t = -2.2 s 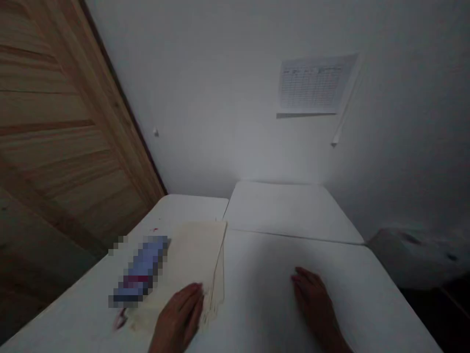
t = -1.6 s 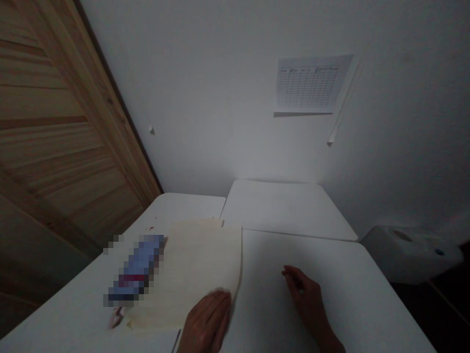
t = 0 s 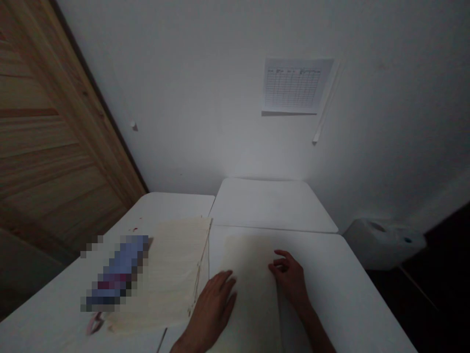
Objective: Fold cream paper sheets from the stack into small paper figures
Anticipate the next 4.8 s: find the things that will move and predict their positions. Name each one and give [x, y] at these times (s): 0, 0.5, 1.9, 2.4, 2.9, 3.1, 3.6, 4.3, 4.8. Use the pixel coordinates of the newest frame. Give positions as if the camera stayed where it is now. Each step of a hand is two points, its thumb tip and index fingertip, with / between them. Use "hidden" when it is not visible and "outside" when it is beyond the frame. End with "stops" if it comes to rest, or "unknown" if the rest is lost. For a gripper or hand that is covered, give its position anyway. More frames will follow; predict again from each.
cream paper sheet: [248, 290] [257, 270] [262, 289] [263, 287] [262, 282] [260, 280] [267, 266] [274, 273] [271, 281]
left hand: [234, 295]/[237, 282] [229, 248]/[226, 247] [230, 306]/[235, 301] [230, 302]/[233, 301] [230, 307]/[232, 306] [230, 301]/[231, 303] [254, 296]/[253, 306] [243, 272]/[251, 261] [253, 259]/[252, 265]
right hand: [271, 263]/[274, 252] [286, 252]/[291, 250] [301, 296]/[296, 288] [309, 320]/[291, 298] [297, 302]/[289, 303] [294, 297]/[290, 299] [283, 281]/[292, 265] [293, 262]/[277, 263] [284, 267]/[278, 263]

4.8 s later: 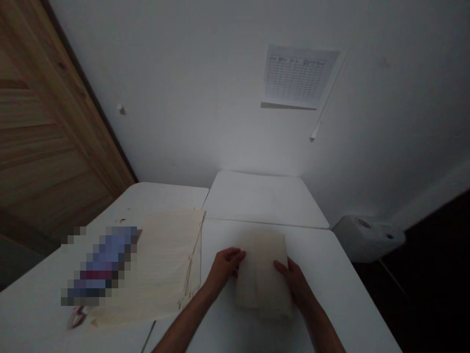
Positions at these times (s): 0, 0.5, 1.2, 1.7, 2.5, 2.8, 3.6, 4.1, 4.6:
cream paper sheet: [263, 275] [258, 274] [256, 279] [255, 289] [253, 296] stops
left hand: [245, 253]/[244, 259] [240, 255]/[238, 262] [241, 264]/[241, 270] [238, 271]/[237, 284] [232, 259]/[231, 264] [232, 259]/[231, 266] [231, 260]/[230, 263] stops

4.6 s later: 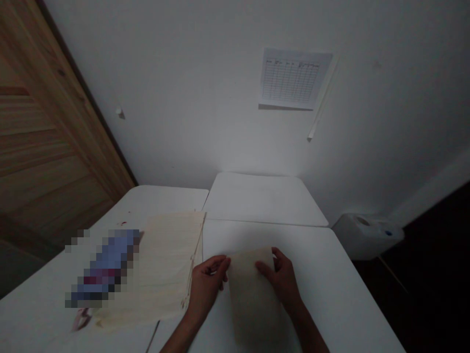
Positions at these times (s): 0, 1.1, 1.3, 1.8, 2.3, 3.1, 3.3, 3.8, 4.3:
cream paper sheet: [256, 297] [253, 300] [251, 302] [250, 302] [249, 300] [250, 294] [250, 292] [249, 291] [250, 282]
left hand: [232, 259]/[231, 262] [231, 260]/[229, 262] [230, 259]/[230, 262] [230, 259]/[230, 263] [231, 258]/[230, 262] [234, 270]/[233, 279] stops
right hand: [258, 262]/[262, 253] [264, 254]/[263, 261] [267, 253]/[264, 261] [265, 254]/[260, 258] [265, 253]/[260, 255] [266, 248]/[261, 250] stops

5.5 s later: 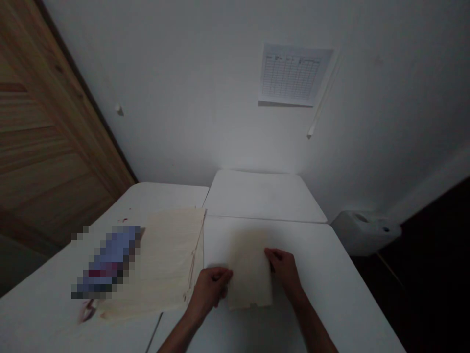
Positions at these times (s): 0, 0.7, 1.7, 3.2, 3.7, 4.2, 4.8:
left hand: [233, 269]/[233, 281] [232, 268]/[228, 282] [231, 271]/[227, 286] [226, 292]/[226, 296] [223, 293]/[229, 293] [248, 282]/[255, 264] [248, 276]/[248, 255]
right hand: [266, 249]/[262, 253] [263, 251]/[261, 255] [266, 271]/[263, 261] [266, 273]/[265, 275] [269, 294]/[265, 272] [270, 303]/[264, 271] [269, 301]/[259, 251]

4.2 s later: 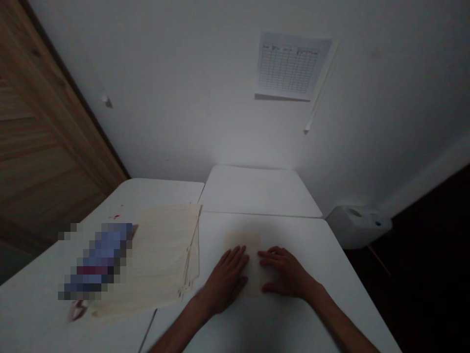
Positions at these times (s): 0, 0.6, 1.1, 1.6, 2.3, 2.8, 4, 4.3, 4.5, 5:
left hand: [243, 277]/[250, 259] [243, 271]/[243, 251] [247, 266]/[243, 246] [243, 269]/[239, 241] [255, 270]/[250, 245] [235, 271]/[234, 249] [238, 264]/[238, 243] [234, 265]/[233, 244] [233, 260]/[231, 243] [227, 238]/[226, 230]
right hand: [265, 296]/[260, 266] [264, 294]/[254, 246] [264, 293]/[252, 240] [265, 294]/[253, 239] [265, 293]/[255, 236] [265, 293]/[256, 236] [256, 272]/[252, 251] stops

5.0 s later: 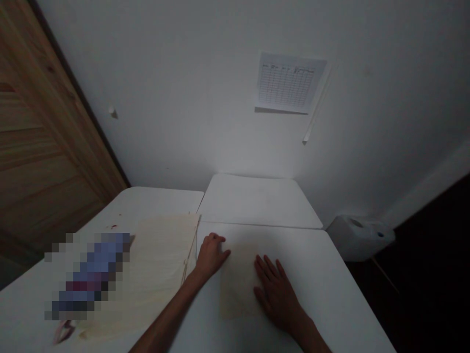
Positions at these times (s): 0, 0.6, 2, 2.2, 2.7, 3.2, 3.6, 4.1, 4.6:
cream paper sheet: [241, 280] [241, 280] [241, 279] [241, 286] [242, 297] [240, 286] [241, 284] [245, 295] [245, 300]
left hand: [226, 250]/[225, 241] [229, 251]/[230, 251] [225, 268]/[225, 271] [223, 269]/[225, 274] [221, 277]/[227, 276] [222, 259]/[227, 255] [229, 268]/[229, 277] [234, 274]/[234, 283] [233, 272]/[233, 277]
right hand: [257, 289]/[254, 262] [259, 287]/[258, 260] [258, 269]/[260, 272] [259, 270]/[261, 272] [263, 269]/[259, 271] [249, 272]/[245, 270] [250, 270]/[248, 266] [250, 266]/[248, 259] [248, 271]/[248, 263]

